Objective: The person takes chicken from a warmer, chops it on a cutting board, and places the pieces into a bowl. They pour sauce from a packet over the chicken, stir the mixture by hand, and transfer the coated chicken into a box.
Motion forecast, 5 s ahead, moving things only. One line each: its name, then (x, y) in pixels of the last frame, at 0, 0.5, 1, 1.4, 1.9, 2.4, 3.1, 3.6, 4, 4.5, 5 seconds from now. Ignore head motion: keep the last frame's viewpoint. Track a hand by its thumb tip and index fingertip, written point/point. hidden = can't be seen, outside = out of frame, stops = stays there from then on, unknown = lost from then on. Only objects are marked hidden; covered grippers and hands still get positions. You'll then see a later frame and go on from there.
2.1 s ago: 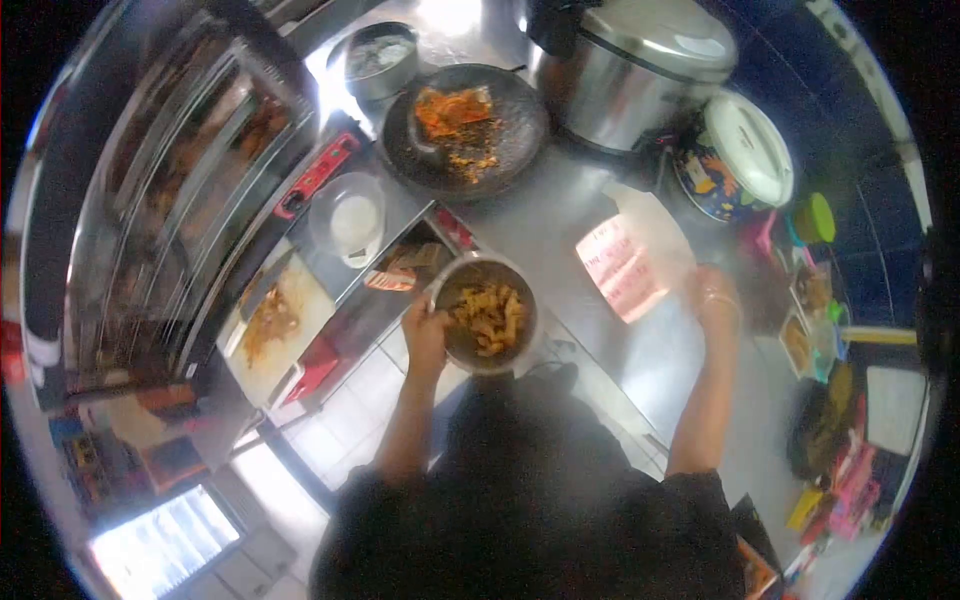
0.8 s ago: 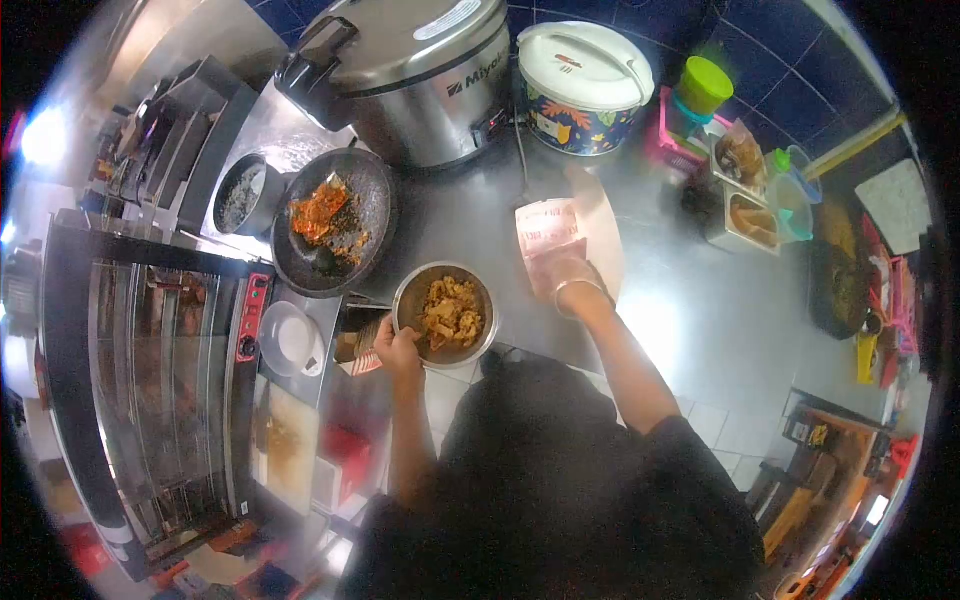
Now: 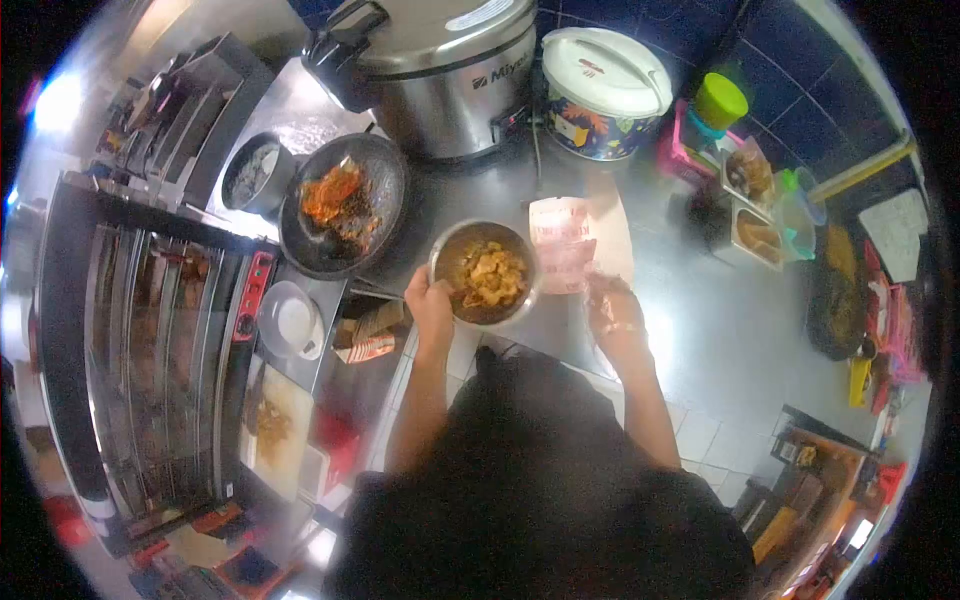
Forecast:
stainless steel mixing bowl: (485, 273) (553, 250) (565, 244) (572, 233) (575, 237) (573, 240) (579, 244) (579, 243) (583, 241) (575, 235) (513, 230)
yellow-coated chicken pieces: (490, 274) (541, 241) (537, 245) (553, 245) (567, 258) (569, 264) hidden hidden hidden hidden (557, 279)
left hand: (444, 281)/(448, 261) (511, 251)/(517, 222) (523, 239)/(529, 214) (537, 240)/(551, 212) (547, 249)/(573, 231) (545, 254)/(573, 234) (540, 234)/(555, 207) (549, 247)/(570, 223) (555, 250)/(575, 225) (546, 245)/(572, 222) (475, 242)/(470, 210)
right hand: (592, 290)/(588, 273) (591, 276)/(589, 259) (574, 252)/(565, 240) (574, 252)/(564, 221) (609, 263)/(616, 237) (594, 272)/(597, 249) (562, 265)/(557, 248) (567, 277)/(567, 267) (572, 278)/(582, 259) (561, 269)/(565, 255) (584, 271)/(581, 270)

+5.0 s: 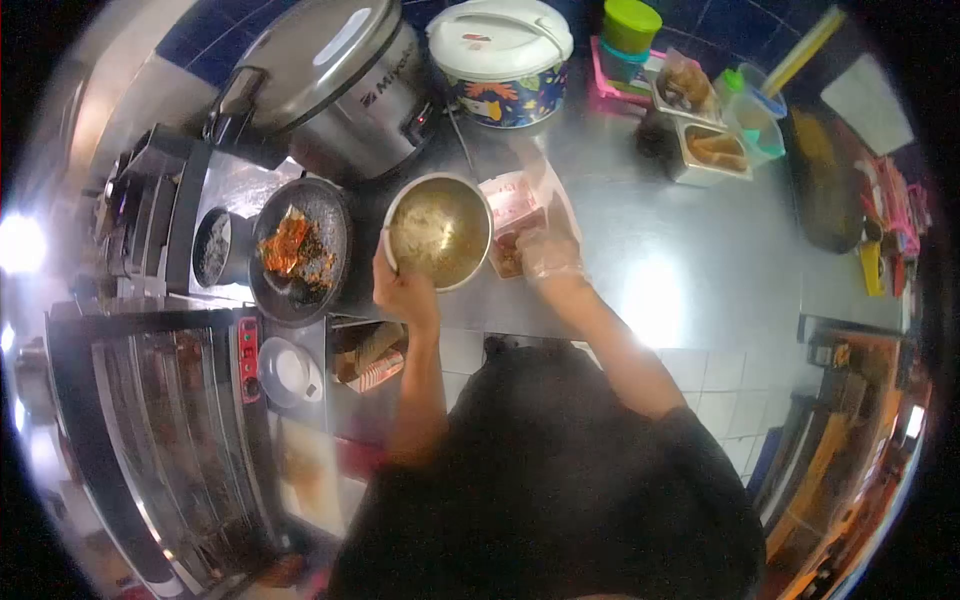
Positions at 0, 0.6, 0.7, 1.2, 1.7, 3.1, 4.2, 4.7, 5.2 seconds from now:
stainless steel mixing bowl: (438, 231) (459, 245) (465, 240) (440, 254) stops
chopped fried chicken pieces: (303, 472) (303, 472) (303, 472) (303, 472) (303, 472) (304, 479) hidden (439, 266) (439, 266)
left hand: (404, 255)/(388, 227) (412, 288)/(398, 287) (418, 291)/(406, 291) (339, 487)/(329, 490) (291, 503)/(280, 494) (296, 530)/(284, 527) (326, 474)/(317, 466) (324, 508)/(322, 502) (334, 477)/(335, 469)
right hand: (529, 245)/(528, 244) (502, 261)/(504, 257) (484, 271)/(495, 265) (378, 322)/(372, 292) (302, 492)/(274, 480) (304, 479)/(298, 471) (433, 248)/(442, 233) (323, 462)/(321, 455) (316, 359)/(321, 351)

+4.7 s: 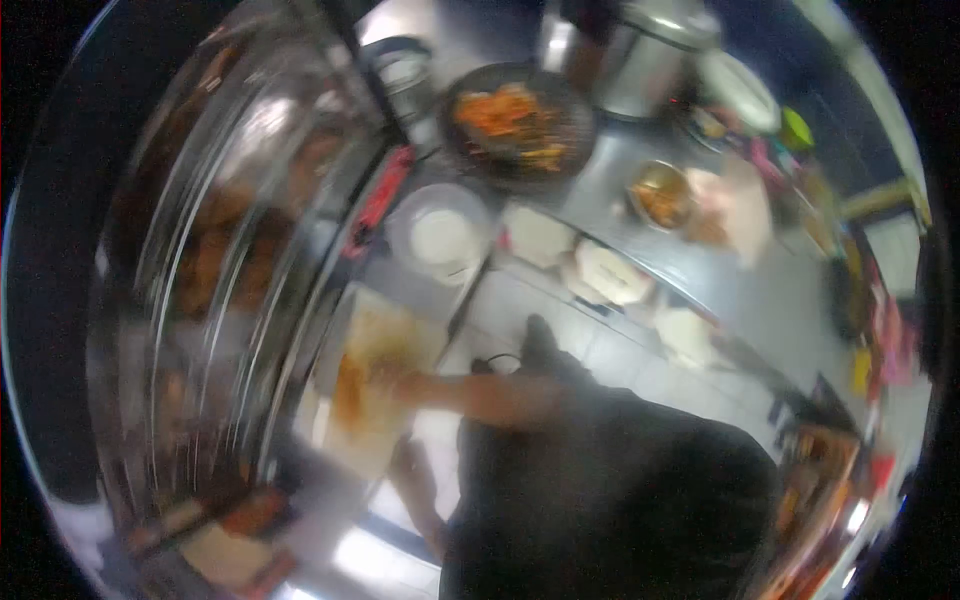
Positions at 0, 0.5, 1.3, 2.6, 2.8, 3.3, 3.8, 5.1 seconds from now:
stainless steel mixing bowl: (658, 195) (658, 195) (657, 198) (767, 302) stops
nearly empty orange sauce packet: hidden (814, 231) (814, 231) (808, 227) (819, 223) (861, 223) (859, 215) hidden
dark red sauce packet: hidden hidden hidden hidden hidden (848, 242) (848, 242) (826, 231)
chopped fried chicken pieces: (658, 198) (658, 198) (661, 200) (762, 301) stops
left hand: (420, 437)/(413, 429) (466, 389)/(465, 378) (645, 201)/(631, 204) (762, 308)/(757, 312) (763, 308)/(757, 313) (800, 287)/(791, 272) (805, 297)/(798, 280) (796, 313)/(789, 300)
right hand: (378, 382)/(374, 373) (616, 202)/(608, 201) (784, 234)/(776, 227) (827, 217)/(825, 215) (839, 217)/(836, 212) (877, 220)/(875, 219) (884, 218)/(881, 215) (835, 232)/(836, 233)

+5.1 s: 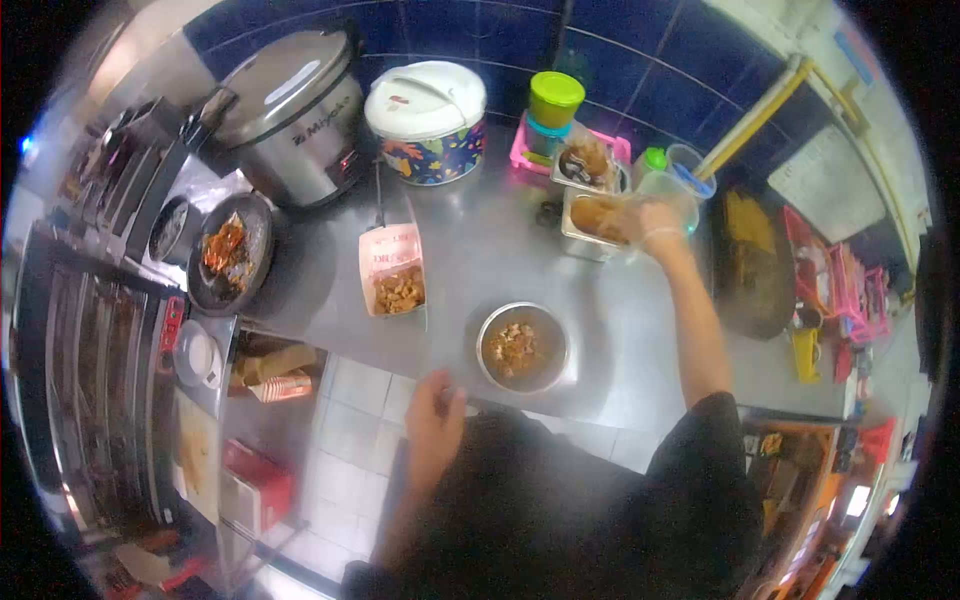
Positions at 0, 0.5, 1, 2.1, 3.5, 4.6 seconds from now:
dark red sauce packet: (598, 219) (600, 248) (456, 328) (489, 383) (487, 385) (493, 378)
left hand: (458, 387)/(445, 370) (566, 347)/(532, 303) (431, 326)/(434, 328) (501, 370)/(488, 370) (508, 372)/(488, 379) (506, 363)/(487, 373)
right hand: (625, 211)/(636, 212) (607, 216)/(607, 218) (499, 350)/(510, 318) (515, 375)/(504, 356) (519, 365)/(500, 353) (541, 358)/(514, 352)

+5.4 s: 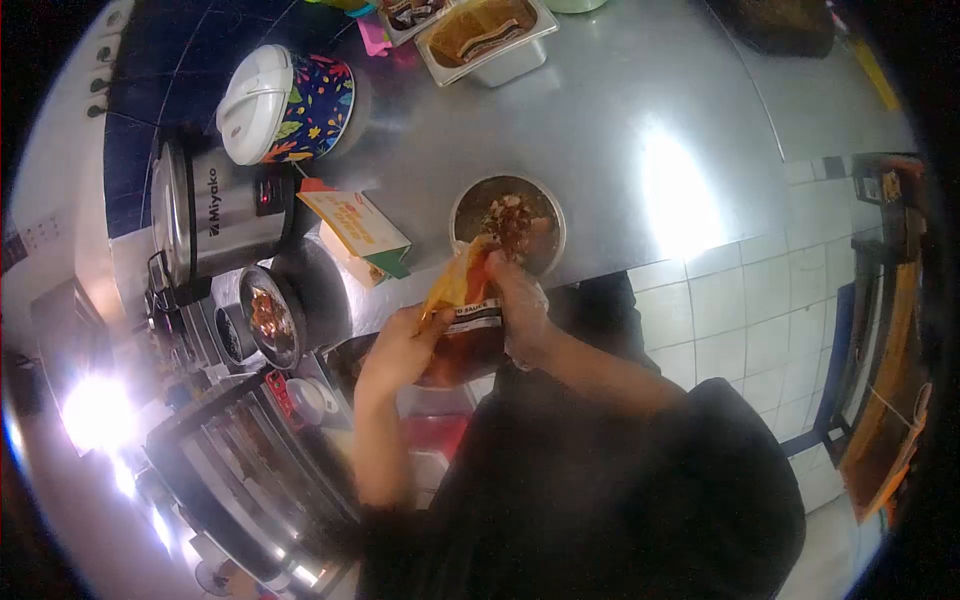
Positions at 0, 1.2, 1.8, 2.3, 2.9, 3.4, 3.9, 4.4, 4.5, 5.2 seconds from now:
stainless steel mixing bowl: (507, 228) (507, 228) (507, 228) (507, 228) (507, 228) (507, 228) (507, 228) (495, 224) (486, 227) (504, 258)
dark red sauce packet: (466, 312) (470, 308) (471, 299) (449, 298) (412, 257) outside (477, 33) stops
chopped fried chicken pieces: (511, 223) (511, 223) (511, 223) (511, 223) (511, 223) (511, 223) (511, 223) (505, 222) (492, 224) (511, 246)
left hand: (448, 305)/(446, 316) (446, 306)/(448, 313) (457, 307)/(456, 312) (420, 299)/(435, 294) (365, 253)/(378, 245) outside (426, 74)/(420, 63) (461, 250)/(448, 243) (451, 257)/(437, 245) (460, 275)/(448, 255)
right hand: (501, 248)/(473, 255) (492, 263)/(481, 253) (478, 262)/(466, 256) (485, 275)/(487, 274) (564, 307)/(568, 269) (638, 227)/(654, 195) (574, 211)/(600, 197) (540, 192)/(543, 192) (527, 200)/(534, 193) (611, 181)/(610, 152)

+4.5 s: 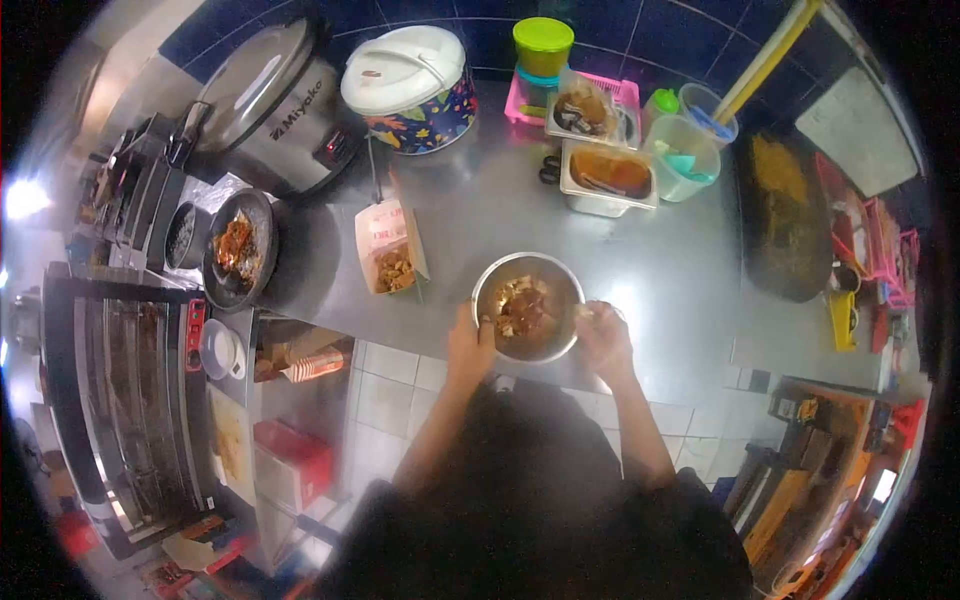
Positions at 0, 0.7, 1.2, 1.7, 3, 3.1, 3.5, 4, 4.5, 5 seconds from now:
stainless steel mixing bowl: (528, 307) (522, 337) (475, 372) (360, 390) (288, 339) (285, 349) (304, 325) (295, 313) (302, 284) (326, 280)
paper takeaway box: (390, 246) (390, 246) (390, 246) (390, 246) (390, 246) (390, 245) (405, 289) (375, 280) (266, 283) (266, 283)
yellow-coated chicken pieces: (393, 268) (393, 268) (393, 268) (393, 268) (393, 268) (389, 269) (426, 297) (414, 296) (339, 298) (339, 298)
chopped fried chicken pieces: (525, 307) (525, 331) (483, 362) (372, 388) (293, 337) (297, 347) (310, 321) (303, 305) (307, 285) (316, 282)
left hand: (486, 313)/(476, 297) (480, 330)/(479, 310) (436, 372)/(434, 353) (344, 397)/(338, 382) (267, 357)/(264, 339) (264, 353)/(261, 335) (279, 329)/(280, 310) (270, 317)/(272, 303) (278, 294)/(279, 276) (298, 292)/(297, 274)
right hand: (579, 308)/(578, 305) (637, 326)/(644, 308) (623, 312)/(629, 292) (506, 339)/(510, 313) (359, 301)/(372, 296) (370, 300)/(382, 291) (435, 305)/(438, 299) (424, 306)/(439, 300) (332, 283)/(336, 274) (313, 276)/(320, 275)

